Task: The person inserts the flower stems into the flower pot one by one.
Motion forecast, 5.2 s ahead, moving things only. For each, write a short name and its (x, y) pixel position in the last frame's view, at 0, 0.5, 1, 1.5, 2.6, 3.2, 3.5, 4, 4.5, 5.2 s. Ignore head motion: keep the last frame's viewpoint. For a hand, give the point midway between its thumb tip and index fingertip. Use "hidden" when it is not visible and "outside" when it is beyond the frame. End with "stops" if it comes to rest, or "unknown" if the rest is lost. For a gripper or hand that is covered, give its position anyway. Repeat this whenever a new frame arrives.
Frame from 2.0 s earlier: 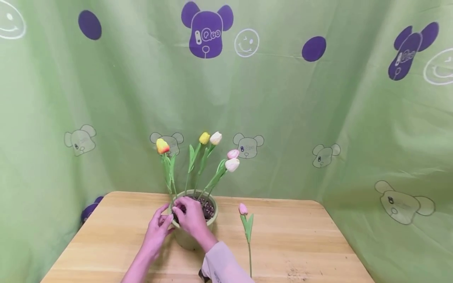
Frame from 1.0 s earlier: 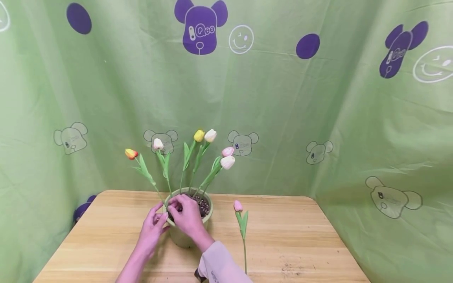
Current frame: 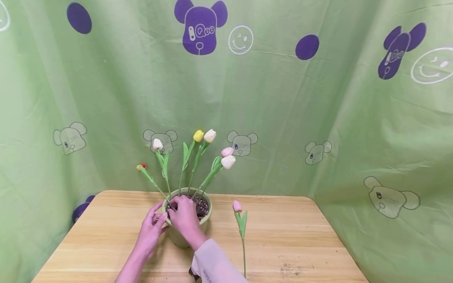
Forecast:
yellow-orange artificial tulip: (153, 182) (145, 180) (150, 168) (172, 162) (159, 174) (153, 182) (151, 184) (153, 177) stops

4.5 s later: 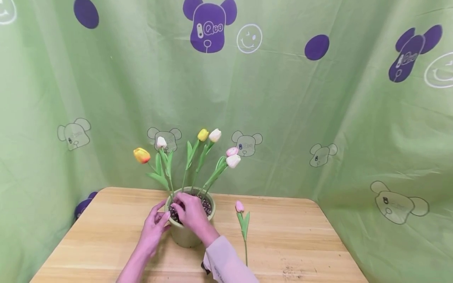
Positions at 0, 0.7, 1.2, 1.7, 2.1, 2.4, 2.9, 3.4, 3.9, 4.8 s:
right hand: (185, 203) (187, 208) (186, 208) (186, 203) (186, 203) (186, 203) (197, 199) (244, 201) (266, 225) (256, 241)

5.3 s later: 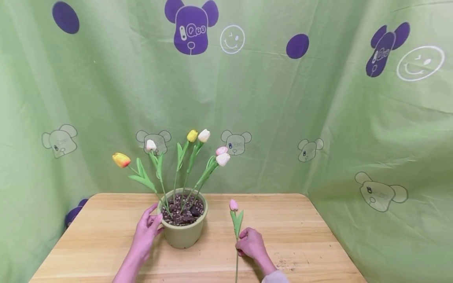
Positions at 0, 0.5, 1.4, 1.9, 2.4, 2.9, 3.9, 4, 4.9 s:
pink artificial tulip: (237, 234) (238, 234) (239, 222) (241, 209) (242, 192) (233, 181) (210, 183) (209, 183) (204, 184)
right hand: (249, 241) (248, 240) (249, 223) (249, 213) (245, 199) (237, 185) (215, 192) (214, 192) (208, 194)

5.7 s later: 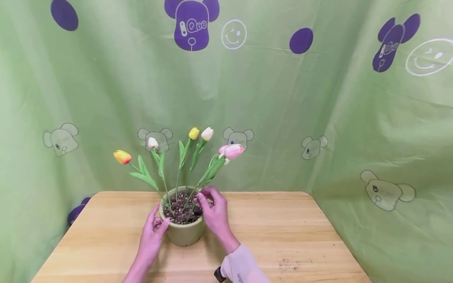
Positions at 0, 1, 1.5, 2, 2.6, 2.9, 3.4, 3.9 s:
pink artificial tulip: (207, 179) (204, 180) (204, 181) (202, 185) (198, 190) (197, 188) (199, 187) (206, 192)
right hand: (210, 193) (210, 192) (210, 196) (208, 200) (206, 203) (207, 203) (206, 203) (211, 203)

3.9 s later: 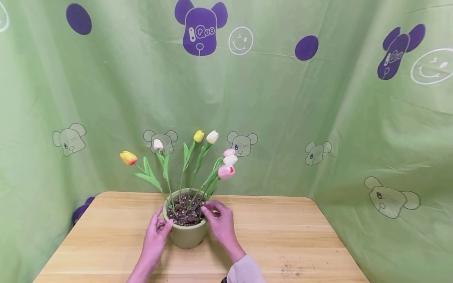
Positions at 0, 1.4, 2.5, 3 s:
pink artificial tulip: (210, 194) (218, 202) (213, 195) (217, 199)

